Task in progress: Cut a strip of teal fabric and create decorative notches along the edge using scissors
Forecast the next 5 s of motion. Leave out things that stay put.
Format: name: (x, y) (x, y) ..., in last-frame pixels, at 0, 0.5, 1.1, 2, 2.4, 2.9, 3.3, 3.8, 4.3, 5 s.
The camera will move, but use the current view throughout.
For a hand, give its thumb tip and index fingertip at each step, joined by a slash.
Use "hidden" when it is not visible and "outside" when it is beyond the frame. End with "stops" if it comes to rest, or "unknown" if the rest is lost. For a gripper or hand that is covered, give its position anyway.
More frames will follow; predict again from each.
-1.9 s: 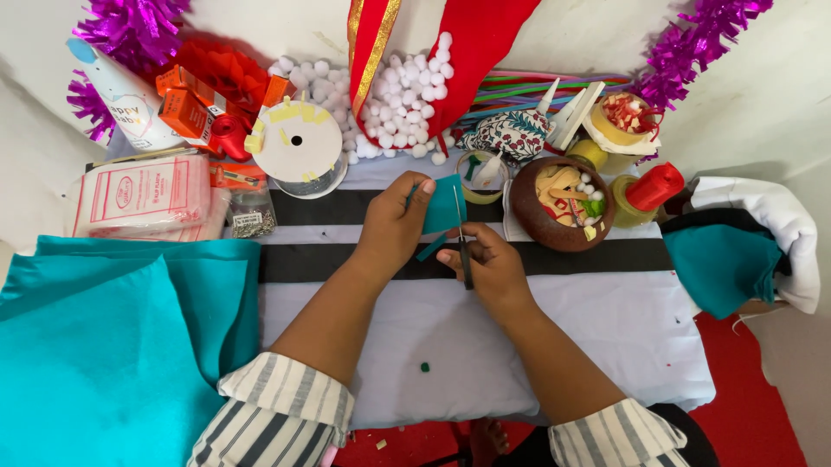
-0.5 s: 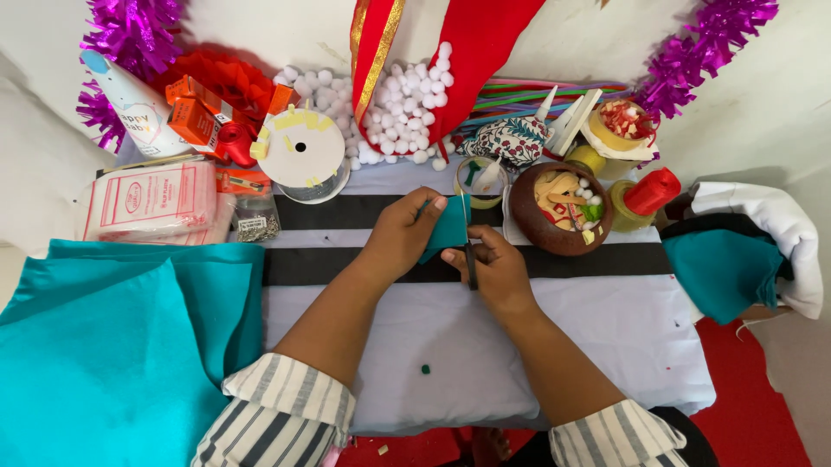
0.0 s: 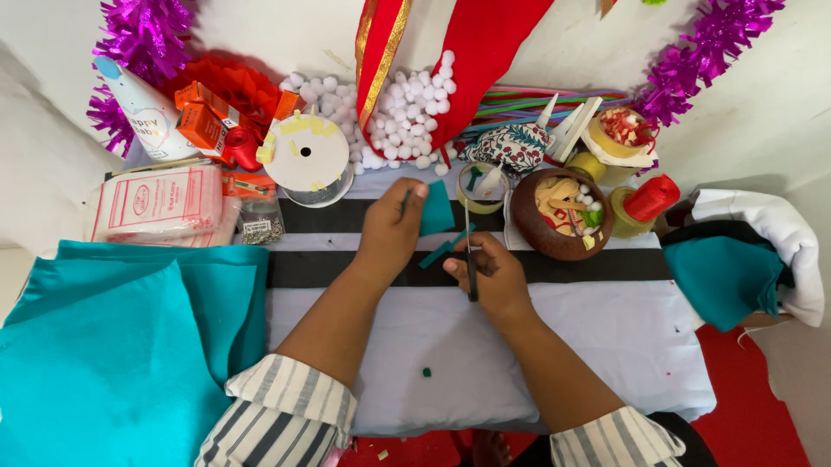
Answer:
black-handled scissors: (470, 257) (459, 266) (458, 265) (461, 265) (466, 261) (464, 259) (464, 261) (469, 257) (467, 256) (453, 265)
small teal fabric piece: (436, 209) (440, 208) (439, 208) (445, 213) (452, 223) (450, 223) (451, 222) (455, 230) (444, 223) (436, 208)
left hand: (420, 189)/(429, 197) (420, 190)/(432, 200) (421, 189)/(433, 201) (428, 192)/(438, 205) (440, 201)/(447, 213) (434, 198)/(444, 212) (435, 198)/(446, 214) (446, 206)/(454, 220) (433, 196)/(439, 211) (424, 188)/(429, 199)
right hand: (444, 263)/(454, 250) (435, 276)/(446, 262) (434, 275)/(445, 263) (438, 270)/(450, 258) (440, 267)/(451, 257) (438, 266)/(449, 257) (439, 267)/(450, 255) (442, 259)/(452, 251) (441, 262)/(453, 253) (431, 275)/(445, 264)

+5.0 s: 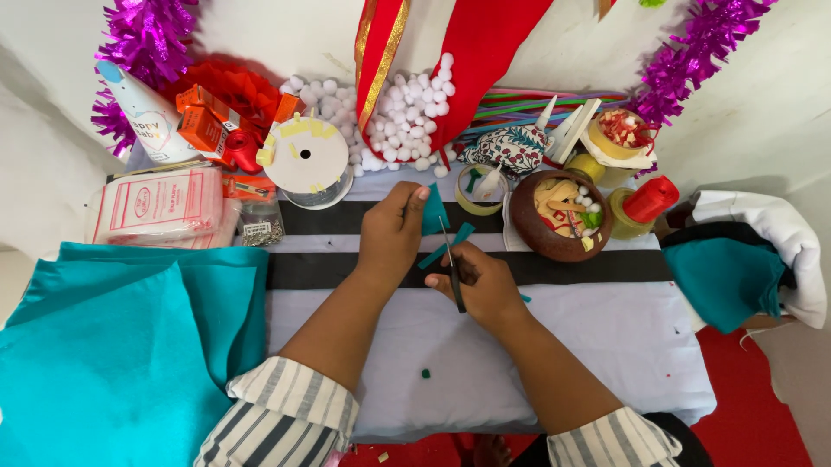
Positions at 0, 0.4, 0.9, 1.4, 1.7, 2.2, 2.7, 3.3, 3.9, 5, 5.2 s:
black-handled scissors: (452, 267) (459, 270) (461, 272) (460, 273) (461, 272) (460, 270) (463, 270) (466, 267) (465, 265) (471, 263) (482, 252)
small teal fabric piece: (434, 210) (432, 212) (442, 217) (441, 218) (441, 218) (438, 216) (441, 218) (451, 229) (449, 228) (458, 238) (447, 235)
left hand: (421, 190)/(427, 201) (417, 191)/(430, 199) (429, 196)/(441, 205) (428, 196)/(439, 202) (428, 195)/(440, 202) (426, 196)/(439, 201) (427, 197)/(441, 205) (437, 203)/(448, 218) (435, 203)/(446, 218) (449, 210)/(458, 225) (442, 206)/(448, 216)
right hand: (429, 277)/(444, 266) (436, 283)/(446, 271) (437, 284)/(445, 271) (438, 283)/(447, 272) (439, 283)/(448, 272) (437, 283)/(448, 272) (440, 281)/(452, 269) (442, 273)/(454, 263) (441, 274)/(453, 265) (442, 268)/(455, 259) (456, 258)/(468, 249)

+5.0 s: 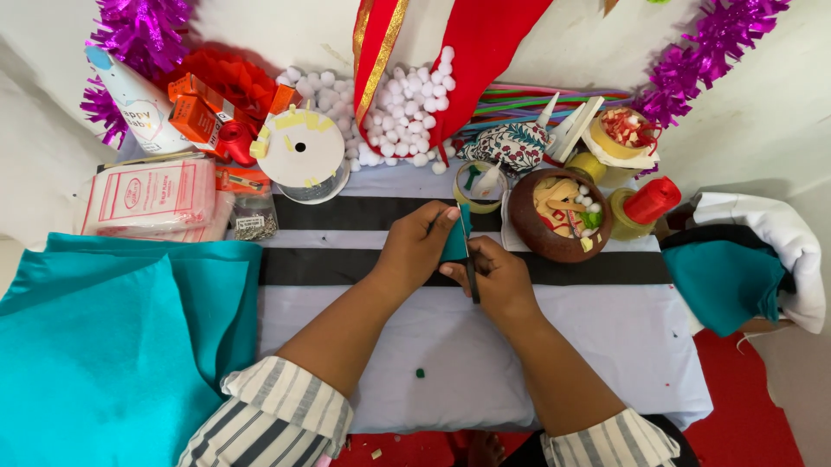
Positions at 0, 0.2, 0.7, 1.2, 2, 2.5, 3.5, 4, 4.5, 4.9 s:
black-handled scissors: (470, 262) (482, 251) (525, 240) (491, 253) (469, 265) (470, 264) (474, 259) (486, 249) (464, 268) (469, 264)
small teal fabric piece: (457, 236) (447, 232) (413, 195) (431, 198) (437, 201) (441, 208) (434, 202) (429, 209) (428, 196) (440, 208)
left hand: (449, 208)/(457, 223) (442, 203)/(448, 214) (397, 192)/(401, 177) (423, 202)/(419, 182) (437, 210)/(431, 192) (447, 216)/(439, 203) (426, 206)/(436, 186) (414, 208)/(434, 199) (435, 211)/(427, 189) (449, 223)/(441, 196)
right hand: (441, 266)/(454, 258) (455, 256)/(468, 247) (495, 230)/(504, 231) (463, 257)/(475, 250) (439, 274)/(453, 267) (442, 271)/(455, 264) (447, 262)/(463, 259) (458, 247)/(475, 251) (437, 276)/(449, 270) (441, 270)/(453, 267)

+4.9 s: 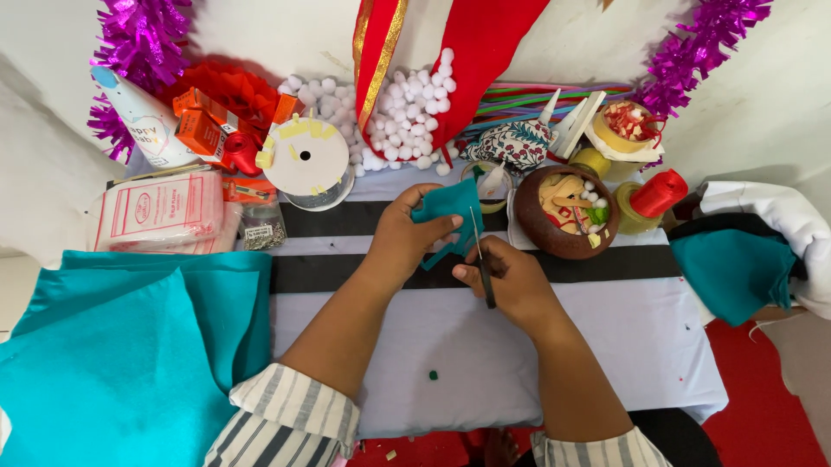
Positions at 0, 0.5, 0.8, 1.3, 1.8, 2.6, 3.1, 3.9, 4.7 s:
small teal fabric piece: (451, 208) (449, 206) (449, 205) (449, 205) (449, 203) (454, 209) (462, 217) (457, 219) (466, 228)
left hand: (460, 223)/(451, 195) (461, 223)/(449, 193) (461, 222)/(450, 193) (462, 220)/(450, 193) (464, 218)/(451, 193) (467, 224)/(457, 197) (473, 234)/(465, 204) (454, 205)/(463, 204) (461, 213)/(468, 212)
right hand: (454, 269)/(466, 265) (455, 267)/(468, 266) (454, 268)/(469, 265) (455, 268)/(468, 264) (455, 267)/(468, 265) (457, 266)/(470, 264) (459, 260)/(471, 261) (458, 261)/(471, 261) (462, 253)/(471, 255)

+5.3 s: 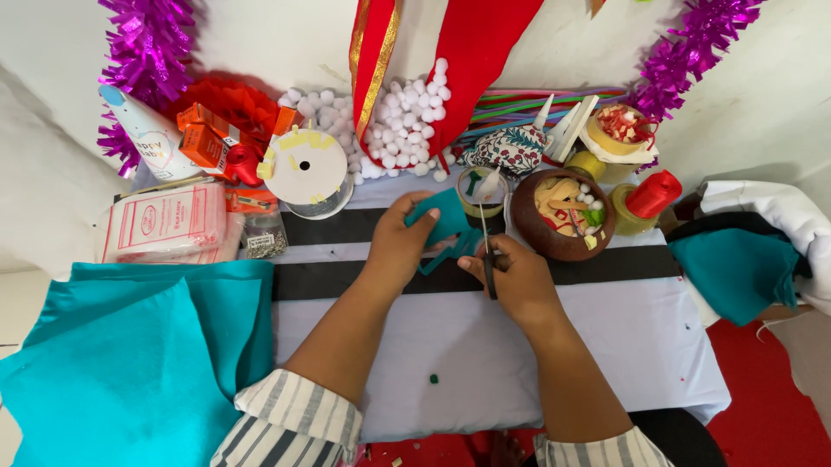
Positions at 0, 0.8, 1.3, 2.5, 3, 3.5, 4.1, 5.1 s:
small teal fabric piece: (441, 217) (436, 206) (445, 213) (448, 215) (447, 214) (461, 226) (459, 224) (465, 230)
left hand: (437, 211)/(444, 196) (446, 220)/(444, 188) (457, 226)/(452, 185) (457, 226)/(454, 184) (457, 227)/(454, 184) (471, 238)/(470, 195) (471, 240)/(466, 194) (481, 250)/(480, 201)
right hand: (459, 260)/(472, 263) (452, 274)/(465, 267) (452, 273)/(466, 271) (453, 274)/(466, 273) (452, 278)/(465, 274) (458, 268)/(469, 268) (457, 270)/(469, 269) (460, 261)/(470, 265)

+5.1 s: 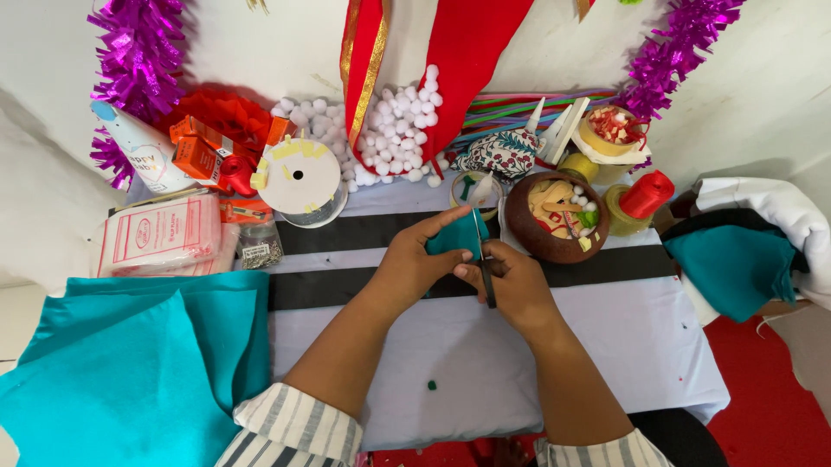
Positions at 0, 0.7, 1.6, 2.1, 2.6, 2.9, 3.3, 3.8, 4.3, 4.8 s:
small teal fabric piece: (458, 235) (443, 233) (441, 237) (431, 225) (435, 229) (435, 229) (434, 227) (433, 226) (446, 238) (445, 236)
left hand: (475, 254)/(473, 206) (439, 231)/(453, 201) (440, 227)/(442, 186) (425, 208)/(432, 200) (431, 212)/(438, 211) (432, 211)/(440, 210) (430, 210)/(439, 209) (430, 209)/(439, 208) (445, 220)/(454, 219) (451, 222)/(456, 219)
right hand: (455, 266)/(465, 270) (456, 266)/(468, 267) (450, 280)/(464, 271) (449, 278)/(462, 273) (447, 283)/(459, 277) (446, 280)/(460, 276) (448, 283)/(461, 277) (449, 284)/(462, 275) (448, 278)/(463, 270) (449, 275)/(462, 270)

